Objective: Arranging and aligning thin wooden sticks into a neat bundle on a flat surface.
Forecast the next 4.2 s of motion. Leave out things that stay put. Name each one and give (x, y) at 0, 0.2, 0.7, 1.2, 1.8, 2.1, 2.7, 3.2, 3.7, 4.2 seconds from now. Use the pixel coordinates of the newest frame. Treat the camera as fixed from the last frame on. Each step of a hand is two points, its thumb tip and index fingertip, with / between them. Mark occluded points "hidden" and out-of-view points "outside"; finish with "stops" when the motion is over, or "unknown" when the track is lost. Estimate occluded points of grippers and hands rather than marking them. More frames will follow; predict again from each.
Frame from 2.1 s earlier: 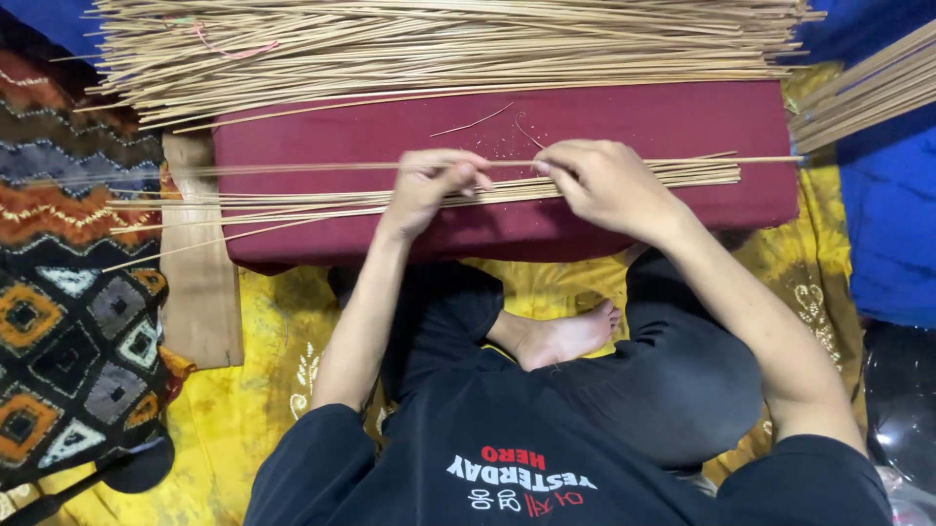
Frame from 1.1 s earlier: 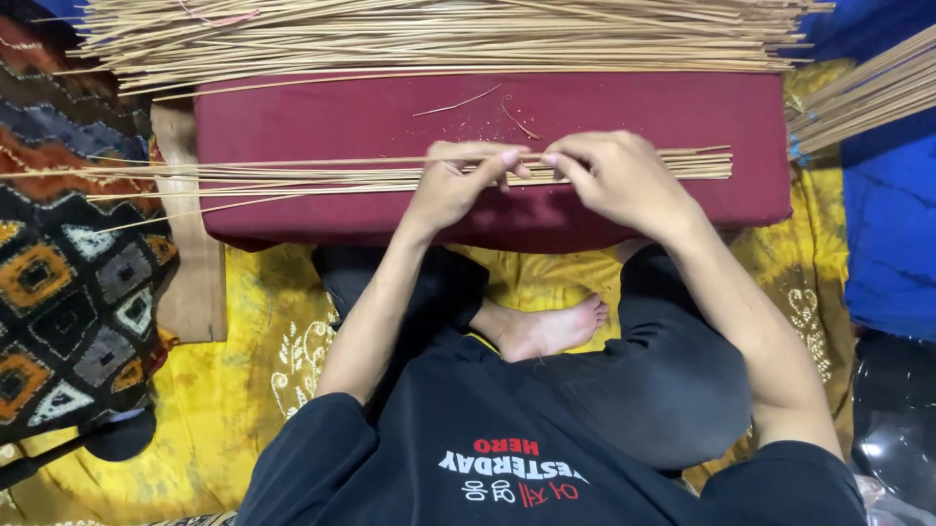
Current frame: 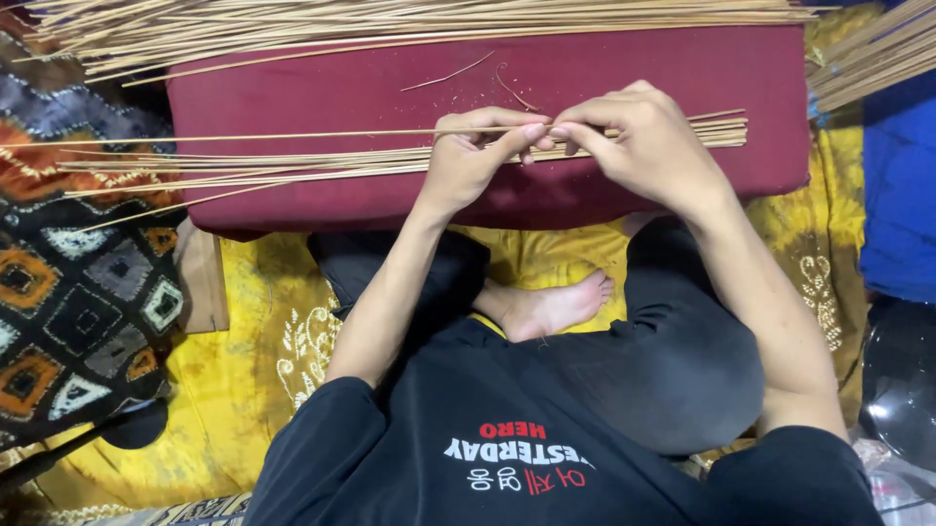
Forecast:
single thin wooden stick: (227, 137) (258, 148) (253, 124) (257, 157) (258, 159) (261, 154) (265, 152) (266, 145) (266, 134) (251, 134)
left hand: (531, 130)/(540, 120) (512, 123)/(521, 113) (518, 140)/(538, 138) (498, 117)/(501, 113) (501, 128)/(504, 125) (504, 126)/(498, 125) (501, 128)/(506, 128) (522, 117)/(526, 112) (534, 114)/(503, 120) (517, 116)/(506, 122)
right hand: (568, 125)/(561, 123) (614, 87)/(605, 82) (587, 110)/(573, 91) (578, 115)/(571, 94) (585, 116)/(577, 97) (582, 117)/(576, 98) (584, 115)/(576, 98) (580, 114)/(572, 101) (622, 80)/(604, 100) (600, 109)/(590, 106)

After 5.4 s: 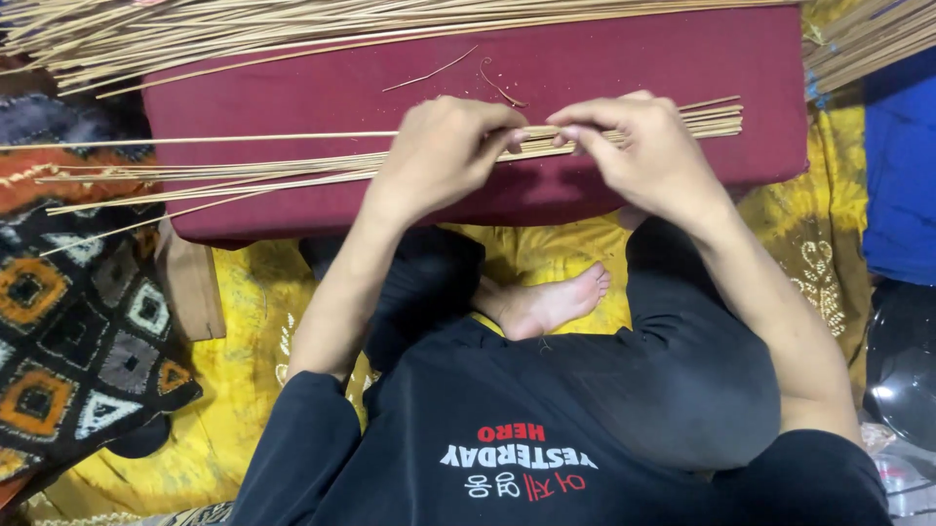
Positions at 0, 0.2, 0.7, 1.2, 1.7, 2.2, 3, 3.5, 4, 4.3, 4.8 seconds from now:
single thin wooden stick: (219, 139) (243, 143) (237, 145) (231, 152) (287, 141) (429, 147) (525, 141) (592, 140) (611, 154) (587, 149) (643, 166)
left hand: (508, 134)/(512, 125) (498, 128)/(508, 120) (498, 135)/(510, 127) (511, 142)/(514, 136) (475, 140)/(488, 133) (494, 146)/(506, 144) (487, 150)/(494, 148) (491, 152)/(496, 150) (485, 156)/(488, 152) (480, 150)/(485, 148) (478, 162)/(482, 161)
right hand: (580, 128)/(562, 113) (598, 116)/(586, 100) (578, 129)/(568, 108) (561, 139)/(554, 133) (567, 137)/(554, 131) (553, 148)/(536, 147) (571, 148)/(554, 150) (557, 150)/(541, 147) (549, 155)/(535, 154) (553, 155)/(535, 151) (551, 166)/(531, 165)

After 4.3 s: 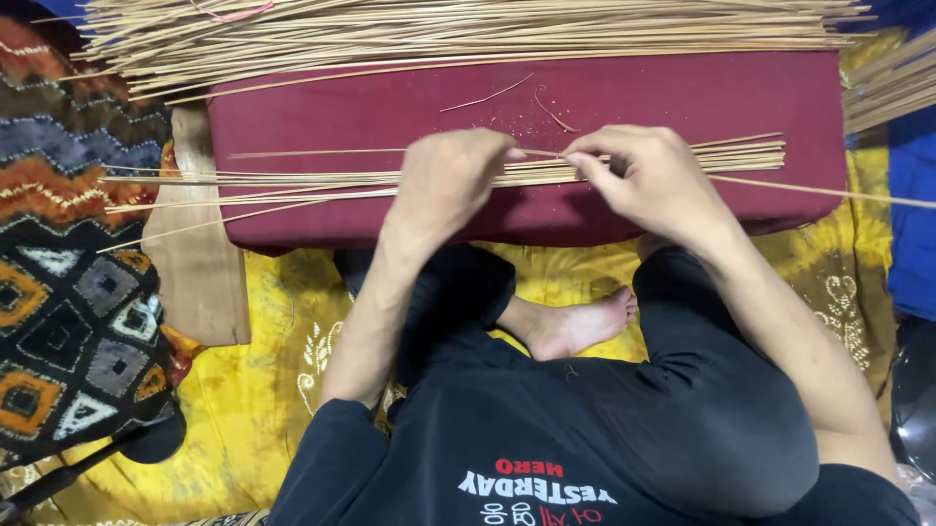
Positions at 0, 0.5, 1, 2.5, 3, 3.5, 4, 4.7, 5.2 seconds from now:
single thin wooden stick: (614, 162) (670, 182) (748, 206) (790, 282) (820, 312) (686, 187) (521, 143) (436, 140) (427, 149)
left hand: (506, 158)/(512, 157) (503, 170)/(507, 169) (514, 175)/(518, 173) (489, 160)/(494, 162) (429, 110)/(443, 112) (334, 121)/(358, 110) (429, 140)/(445, 129) (462, 135)/(481, 124) (521, 150)/(523, 124)
right hand: (580, 167)/(562, 162) (577, 177)/(557, 175) (577, 179)/(560, 178) (552, 181)/(529, 179) (560, 166)/(533, 171) (568, 168)/(552, 162) (564, 155)/(546, 147) (576, 145)/(557, 131) (559, 151)/(545, 139)

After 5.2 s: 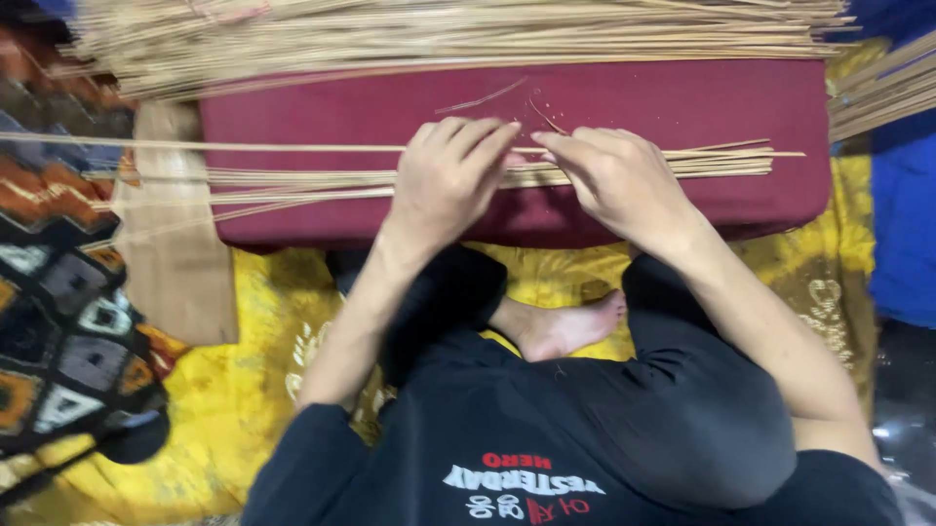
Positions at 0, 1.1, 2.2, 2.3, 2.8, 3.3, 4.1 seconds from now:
single thin wooden stick: (424, 149) (348, 158) (327, 168) (325, 161) (317, 155) (303, 172) (262, 193)
left hand: (518, 152)/(520, 126) (519, 155)/(517, 151) (534, 157)/(524, 154) (543, 160)/(527, 157) (555, 163)/(538, 161) (534, 167)/(538, 162) (557, 180)/(555, 185)
right hand: (556, 154)/(542, 141) (575, 151)/(569, 139) (598, 154)/(589, 141) (595, 155)/(585, 149) (590, 163)/(578, 155) (592, 161)/(582, 157) (594, 169)/(584, 167)

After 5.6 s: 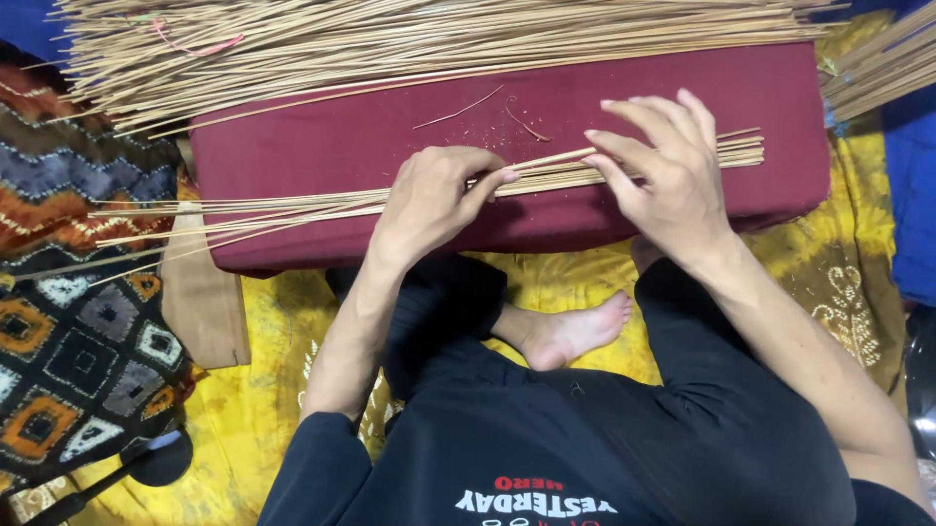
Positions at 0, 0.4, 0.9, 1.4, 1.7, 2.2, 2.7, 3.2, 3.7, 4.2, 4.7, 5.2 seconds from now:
single thin wooden stick: (241, 234) (310, 193) (390, 195) (520, 180) (553, 183) (577, 168) (603, 178) (638, 184) (680, 187) (713, 198) (742, 208) (770, 192)
left hand: (507, 174)/(506, 180) (491, 183)/(499, 181) (497, 191)/(510, 185) (489, 188)/(497, 192) (492, 187)/(502, 192) (475, 169)/(482, 169) (500, 187)/(502, 192) (494, 183)/(497, 184) (482, 180)/(486, 179) (487, 184)/(491, 182) (478, 185)/(487, 182) (488, 185)/(499, 183)
right hand: (587, 159)/(587, 138) (582, 178)/(564, 167) (557, 182)/(546, 176) (553, 183)/(542, 177) (544, 185)/(532, 182) (555, 172)/(543, 173) (544, 186)/(526, 187) (555, 189)/(533, 185) (556, 185)/(535, 183) (552, 187)/(532, 191) stops

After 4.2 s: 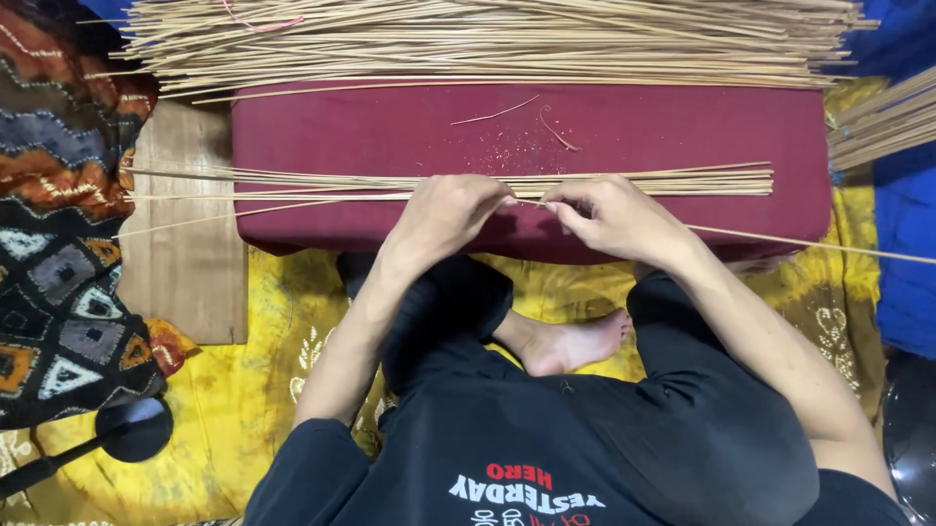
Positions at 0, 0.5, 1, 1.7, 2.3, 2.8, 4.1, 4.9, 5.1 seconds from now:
single thin wooden stick: (717, 231) (743, 243) (770, 230) (768, 226) (703, 188) (581, 180) hidden hidden hidden
small bundle of thin wooden sticks: (450, 187) (450, 187) (450, 187) (450, 187) (450, 187) (450, 187) (466, 194) (461, 206) (460, 207)
left hand: (501, 201)/(504, 199) (492, 201)/(501, 199) (502, 202)/(512, 201) (435, 195)/(445, 192) (436, 180)/(455, 164) (425, 183)/(436, 154) (434, 201)/(447, 185) (451, 213)/(448, 201) (450, 215)/(445, 205)
right hand: (563, 209)/(543, 211) (568, 213)/(543, 210) (562, 212)/(545, 210) (574, 208)/(555, 208) (560, 193)/(544, 177) (562, 184)/(548, 182) (557, 193)/(550, 185) (574, 204)/(572, 194) (575, 204)/(581, 197)

